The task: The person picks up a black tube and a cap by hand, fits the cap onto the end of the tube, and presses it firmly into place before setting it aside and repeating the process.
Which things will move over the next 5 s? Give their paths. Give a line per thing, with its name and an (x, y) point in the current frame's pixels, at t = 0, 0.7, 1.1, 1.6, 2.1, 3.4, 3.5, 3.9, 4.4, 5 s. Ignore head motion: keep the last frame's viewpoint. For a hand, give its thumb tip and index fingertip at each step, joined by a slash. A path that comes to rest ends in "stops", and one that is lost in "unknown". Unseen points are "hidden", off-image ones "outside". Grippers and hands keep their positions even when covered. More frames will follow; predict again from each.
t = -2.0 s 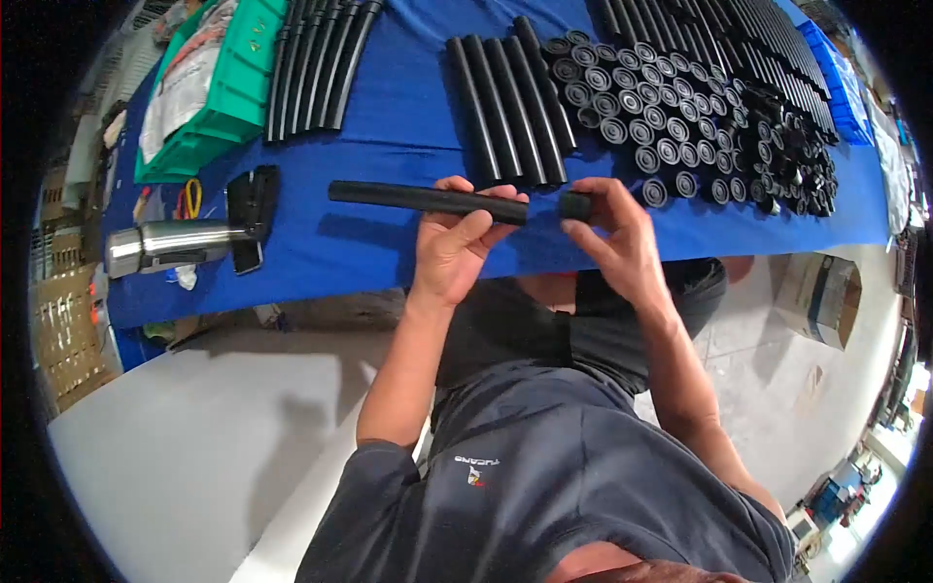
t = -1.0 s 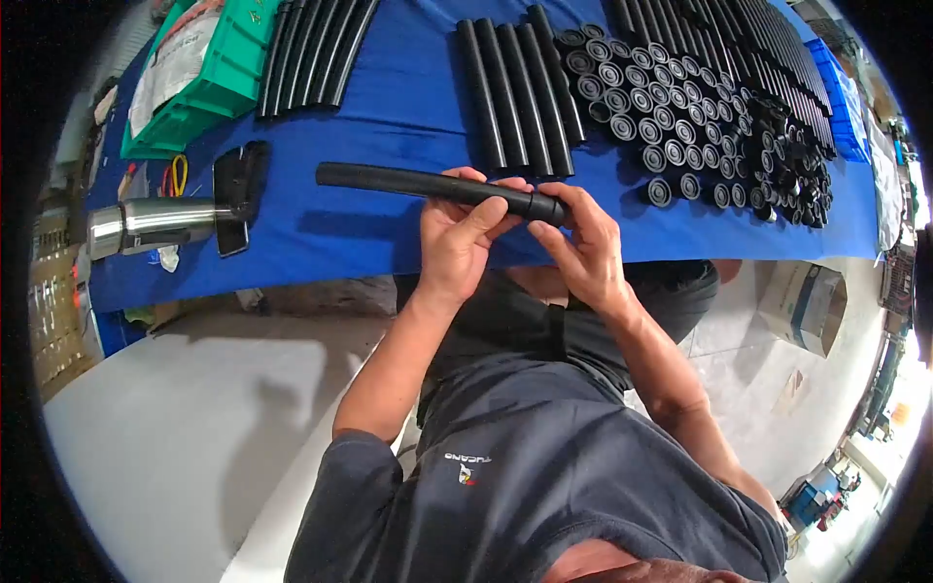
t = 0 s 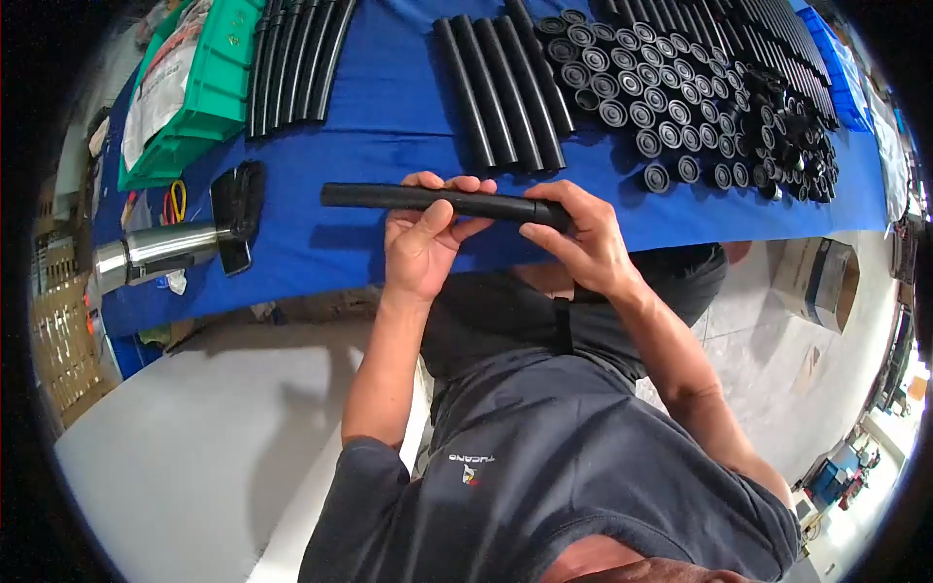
black plastic tube: (434, 200) (442, 200) (449, 202) (452, 199) (455, 204) (444, 198) (445, 195) (449, 195) (449, 199) (456, 201)
round black cap: (551, 216) (550, 216) (556, 217) (545, 231) (551, 227) (551, 232) (542, 232) (548, 232) (550, 237) (560, 237)
right hand: (527, 230)/(530, 195) (528, 236)/(537, 184) (529, 231)/(525, 206) (516, 246)/(528, 206) (524, 239)/(523, 205) (522, 242)/(519, 211) (519, 241)/(521, 205) (525, 239)/(529, 206) (522, 242)/(526, 210) (532, 255)/(528, 222)

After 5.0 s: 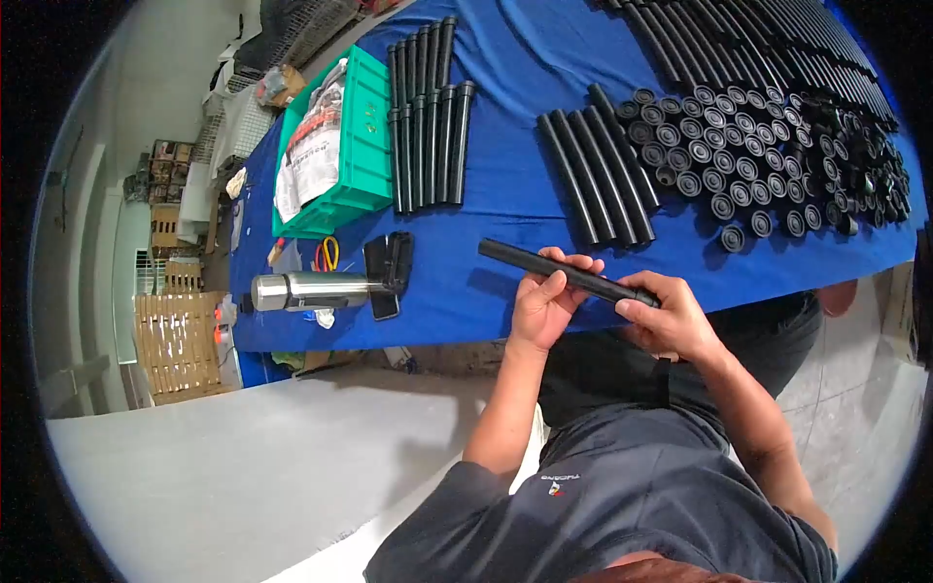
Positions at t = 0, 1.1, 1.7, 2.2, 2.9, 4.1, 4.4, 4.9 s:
black plastic tube: (566, 273) (564, 270) (563, 271) (574, 274) (587, 296) (457, 44) (452, 56) (457, 58)
round black cap: (647, 299) (641, 297) (646, 295) (661, 287) (670, 292) (462, 2) (459, 14) (463, 18)
left hand: (560, 274)/(561, 254) (559, 271)/(559, 250) (554, 269)/(556, 253) (562, 279)/(560, 257) (577, 316)/(584, 282) (466, 40)/(449, 40) (463, 51)/(442, 49) (466, 50)/(443, 45)
right hand: (624, 315)/(623, 287) (625, 302)/(627, 276) (625, 299)/(624, 269) (633, 295)/(629, 273) (652, 308)/(640, 283) (574, 355)/(556, 359) stops

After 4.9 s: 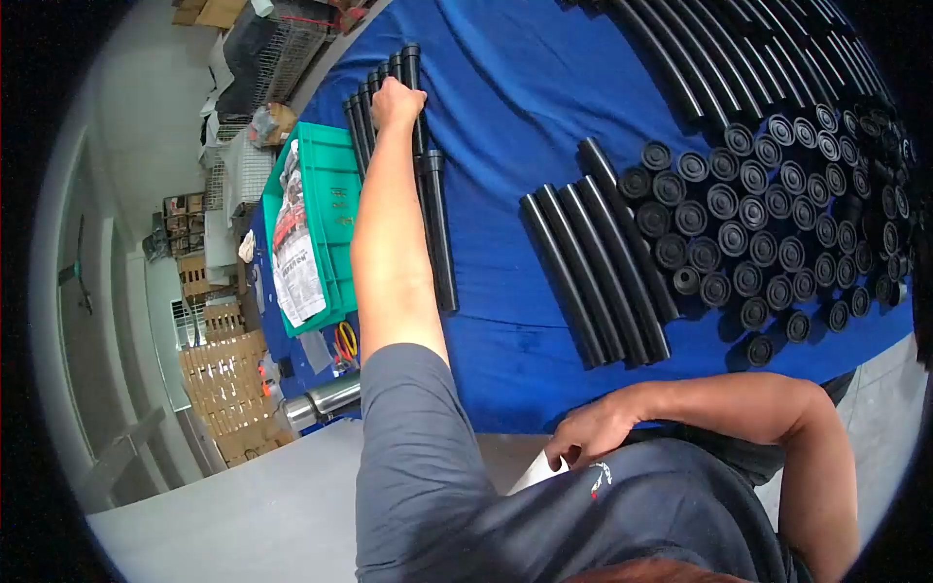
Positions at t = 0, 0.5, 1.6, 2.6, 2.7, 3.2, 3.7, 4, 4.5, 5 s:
black plastic tube: (563, 280) (563, 280) (532, 300) (525, 308) (519, 319) (549, 384) (586, 423) (616, 422) (622, 426) (624, 428)
round black cap: (758, 351) (758, 351) (756, 349) (699, 336) stops
left hand: (424, 93)/(398, 92) (480, 143)/(451, 130) (557, 316)/(522, 292) (547, 321)/(535, 299) (547, 323)/(540, 298) (546, 397)/(559, 375) (569, 423)/(581, 407) (593, 422)/(590, 404) (607, 435)/(603, 400) (601, 437)/(596, 409)
right hand: (574, 480)/(561, 473) (580, 487)/(582, 475) (740, 363)/(770, 355) (661, 419)/(680, 407) (629, 437)/(643, 425) (635, 416)/(624, 406) (631, 457)/(616, 410) (638, 462)/(626, 419) (653, 459)/(639, 425) (653, 461)/(641, 430)

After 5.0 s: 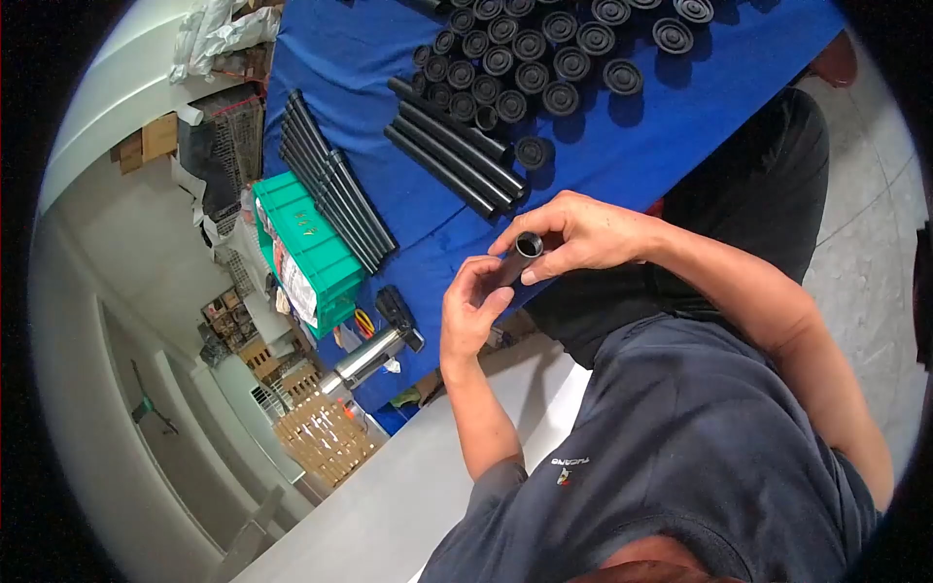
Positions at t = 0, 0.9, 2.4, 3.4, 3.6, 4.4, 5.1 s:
black plastic tube: (509, 268) (487, 279) (501, 261) (462, 286) (440, 283) stops
round black cap: (532, 153) (532, 153) (532, 153) (532, 153) (532, 153) (537, 229) (520, 238)
left hand: (511, 290)/(500, 268) (508, 287)/(519, 292) (501, 277)/(498, 257) (476, 282)/(477, 256) (462, 276)/(458, 257) (472, 278)/(458, 258) (472, 271)/(460, 252)
right hand: (527, 284)/(495, 256) (524, 281)/(505, 256) (521, 269)/(497, 243) (518, 258)/(527, 219) (536, 181)/(496, 157) (515, 269)/(506, 234) (505, 272)/(481, 247)

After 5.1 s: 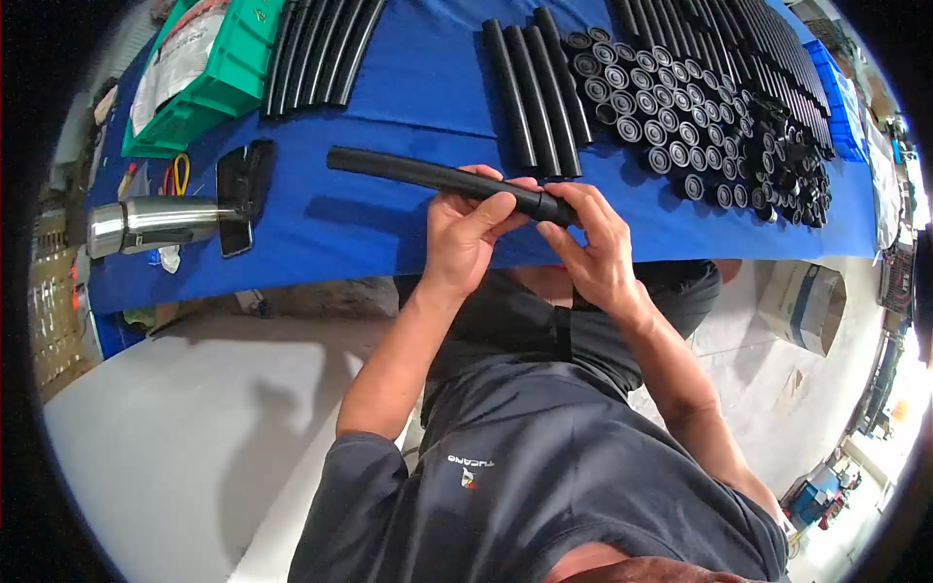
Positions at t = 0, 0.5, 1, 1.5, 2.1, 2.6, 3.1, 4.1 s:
black plastic tube: (442, 176) (485, 189) (484, 196) (493, 196) (494, 198) (491, 193) stops
round black cap: (558, 210) (580, 227) (575, 232) (570, 234) (568, 239) (568, 237) stops
left hand: (505, 198)/(497, 172) (485, 194)/(484, 165) (485, 201)/(476, 171) (485, 200)/(478, 172) (485, 199)/(487, 172) stops
right hand: (544, 226)/(552, 188) (558, 235)/(565, 206) (558, 237)/(569, 206) (558, 240)/(565, 204) (558, 247)/(560, 213) (555, 245)/(562, 208) (555, 242)/(560, 210) (545, 241)/(552, 203)

